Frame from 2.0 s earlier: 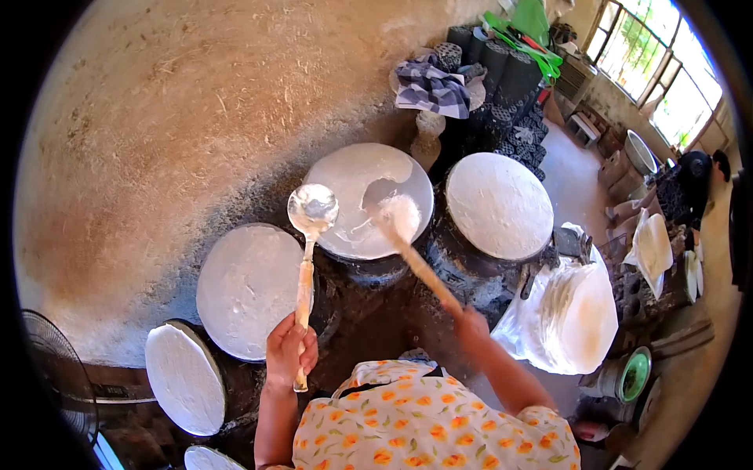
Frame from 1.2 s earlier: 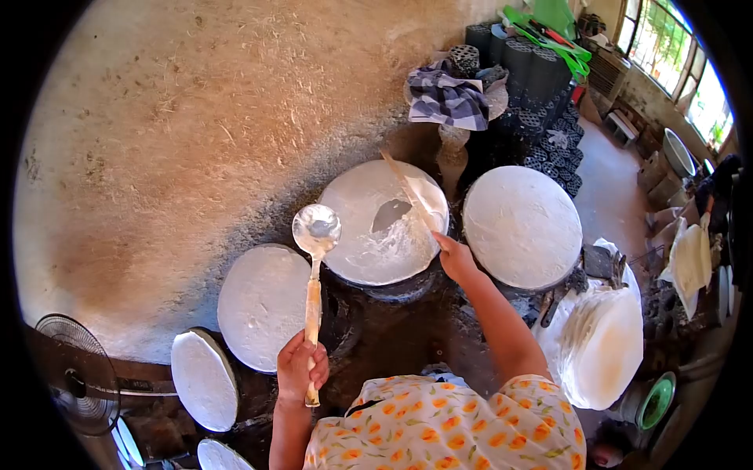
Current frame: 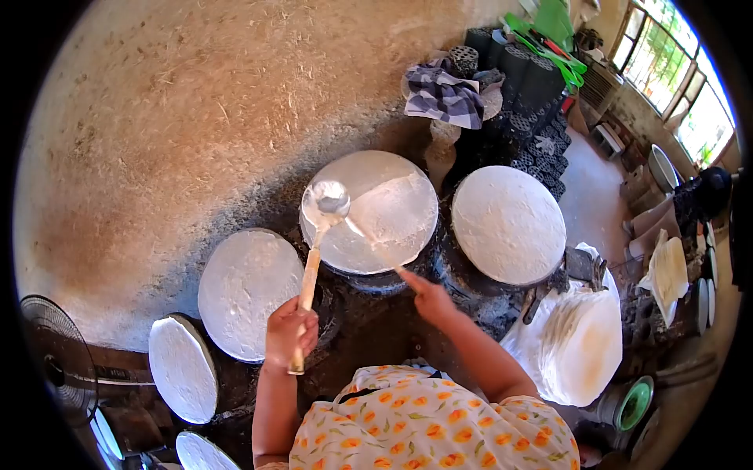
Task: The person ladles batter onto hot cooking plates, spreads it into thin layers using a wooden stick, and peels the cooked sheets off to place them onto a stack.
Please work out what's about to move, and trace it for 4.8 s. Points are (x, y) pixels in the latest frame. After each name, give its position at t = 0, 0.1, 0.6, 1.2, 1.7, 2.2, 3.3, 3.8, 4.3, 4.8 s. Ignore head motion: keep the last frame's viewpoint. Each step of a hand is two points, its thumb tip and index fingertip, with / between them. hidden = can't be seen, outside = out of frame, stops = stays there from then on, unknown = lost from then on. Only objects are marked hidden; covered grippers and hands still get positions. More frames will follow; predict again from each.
metal ladle with wooden handle: (313, 261) (297, 249) (317, 247) (271, 282) (237, 299) (214, 311) outside outside outside outside
long flat wooden stick: (382, 253) (426, 231) (430, 264) (356, 236) (378, 280) (384, 283) (231, 434) outside outside outside
left hand: (304, 310)/(311, 310) (286, 311)/(303, 298) (315, 279)/(319, 283) (285, 325)/(298, 317) (266, 341)/(278, 338) (218, 360)/(236, 344) outside outside outside outside
right hand: (421, 293)/(406, 270) (443, 268)/(432, 244) (457, 304)/(445, 280) (420, 309)/(405, 280) (432, 334)/(414, 314) (434, 346)/(418, 314) (277, 437)/(246, 431) (232, 463)/(223, 466) outside outside

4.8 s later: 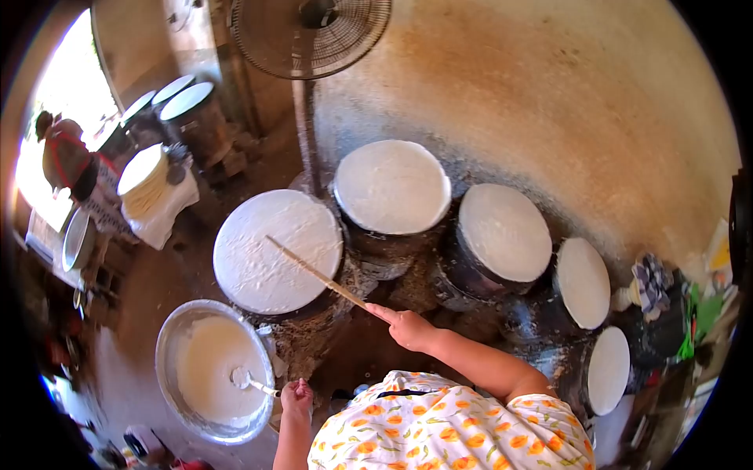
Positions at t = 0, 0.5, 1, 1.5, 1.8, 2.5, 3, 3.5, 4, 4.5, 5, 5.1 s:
long flat wooden stick: (324, 278) (482, 277) (606, 341) (592, 334) (593, 333) (570, 312) (543, 295) (502, 268) (463, 284) (475, 275) (491, 280) (492, 292)
thin round cooked sheet: (392, 187) (392, 187) (392, 187) (392, 187) (392, 187) (392, 187) (392, 187) (392, 187) (392, 185) (388, 177) (355, 139) (357, 130)
left hand: (296, 381)/(299, 381) (363, 355)/(366, 355) (426, 333)/(429, 333) (424, 320)/(427, 321) (383, 311)/(386, 312) (386, 330)/(389, 333) (392, 340)/(395, 342) (384, 322)/(386, 322) (419, 225)/(415, 216) (422, 203)/(420, 202) (356, 158)/(354, 156) (357, 149)/(357, 142)
right hand: (389, 322)/(367, 301) (492, 340)/(499, 311) (580, 383)/(594, 367) (566, 374)/(582, 358) (559, 362)/(564, 356) (545, 347)/(543, 344) (529, 341)/(527, 335) (509, 309)/(510, 285) (493, 331)/(485, 308) (505, 334)/(500, 310) (502, 344)/(503, 318) (498, 344)/(502, 321)

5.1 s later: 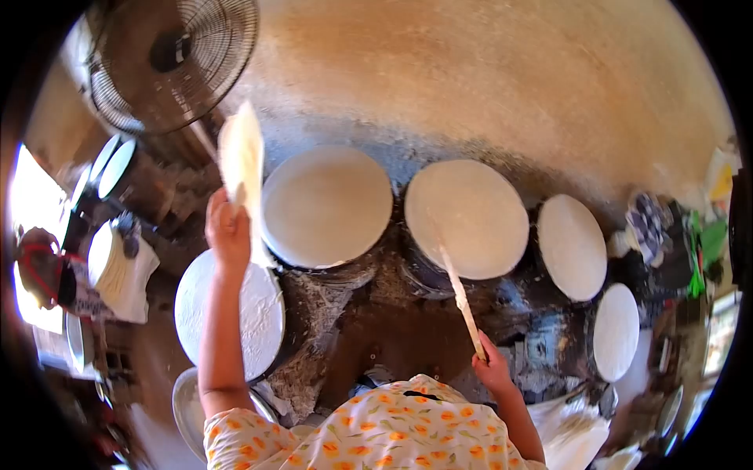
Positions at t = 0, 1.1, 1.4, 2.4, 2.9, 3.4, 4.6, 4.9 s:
long flat wooden stick: (462, 302) outside outside (625, 339) (629, 318) (623, 340) (603, 312) (529, 297)
thin round cooked sheet: (244, 176) outside (585, 462) (606, 438) stops
left hand: (242, 210)/(238, 204) (605, 445)/(606, 444) (570, 439)/(570, 440) (401, 343)/(399, 340) (430, 349)/(432, 350) (443, 347)/(445, 347) (452, 366)/(454, 367) (378, 420)/(378, 419)
right hand: (479, 360)/(479, 333) outside outside (615, 353)/(624, 346) (616, 347)/(623, 333) (604, 372)/(615, 358) (593, 364)/(602, 342) (550, 344)/(546, 325)

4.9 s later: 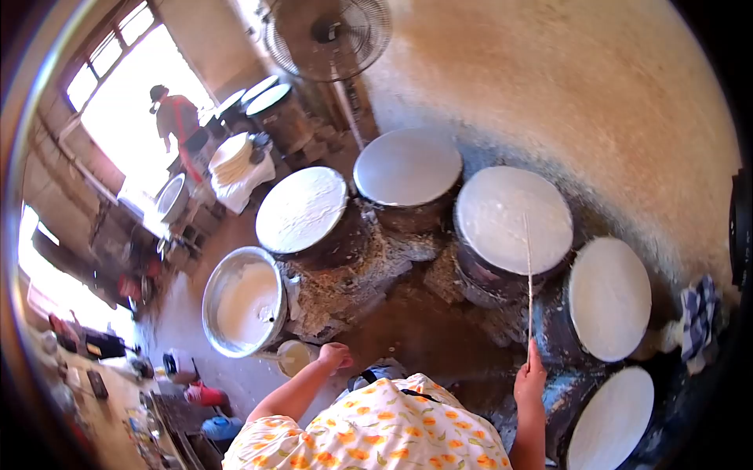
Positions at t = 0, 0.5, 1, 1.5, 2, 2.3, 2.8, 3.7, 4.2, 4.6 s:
long flat wooden stick: (529, 300) (370, 270) (348, 286) (365, 266) (367, 262) (372, 272) (427, 340) outside outside (513, 406)
thin round cooked sheet: (301, 209) (301, 209) (301, 209) (298, 210) (290, 190) (263, 162) (306, 205) outside outside outside
left hand: (348, 348)/(350, 348) (307, 317)/(310, 316) (298, 308)/(302, 307) (305, 244)/(302, 233) (269, 195)/(271, 195) (239, 163)/(241, 161) (284, 196)/(287, 198) outside outside/(474, 469) (329, 362)/(333, 359)
right hand: (529, 366)/(534, 340) (384, 323)/(387, 292) (384, 327)/(377, 301) (381, 304)/(380, 275) (382, 316)/(385, 288) (371, 338)/(382, 307) (393, 395)/(421, 370) outside outside (463, 455)/(490, 442)

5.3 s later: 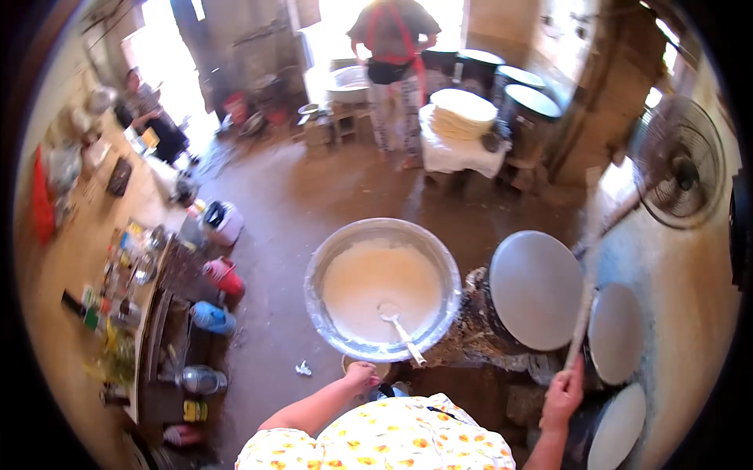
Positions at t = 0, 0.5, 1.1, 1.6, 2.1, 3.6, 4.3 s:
metal ladle with wooden handle: (401, 333) (401, 333) (401, 333) (401, 333) (396, 329) (364, 293) (389, 313)
long flat wooden stick: (586, 294) (495, 287) (588, 244) (496, 320) (526, 320) (507, 316) (486, 315)
left hand: (374, 369)/(376, 367) (392, 376)/(393, 376) (394, 376)/(397, 377) (423, 347)/(425, 354) (400, 330)/(400, 333) (362, 317)/(360, 321) (385, 338)/(386, 336)
right hand: (561, 379)/(575, 359) (540, 359)/(533, 342) (582, 322)/(583, 295) (531, 369)/(525, 355) (544, 385)/(544, 365) (535, 377)/(532, 360) (528, 373)/(522, 357)

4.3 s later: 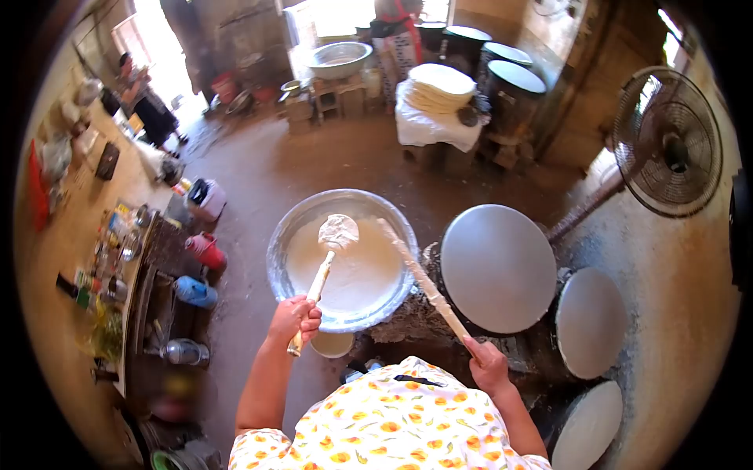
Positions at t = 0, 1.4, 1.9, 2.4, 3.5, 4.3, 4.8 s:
metal ladle with wooden handle: (320, 278) (541, 207) (494, 232) (484, 208) (476, 219) (459, 223) (448, 238)
long flat wooden stick: (429, 289) (532, 326) (532, 273) (523, 291) (527, 270) (498, 287) (525, 278)
left hand: (313, 303)/(315, 302) (492, 239)/(512, 217) (465, 262)/(475, 251) (452, 241)/(464, 237) (443, 253)/(452, 251) (432, 264)/(441, 257) (426, 281)/(432, 274)
right hand: (476, 357)/(467, 339) (500, 402)/(515, 383) (517, 325)/(526, 306) (503, 333)/(516, 313) (516, 328)/(524, 308) (521, 345)/(518, 320) (539, 325)/(536, 302)

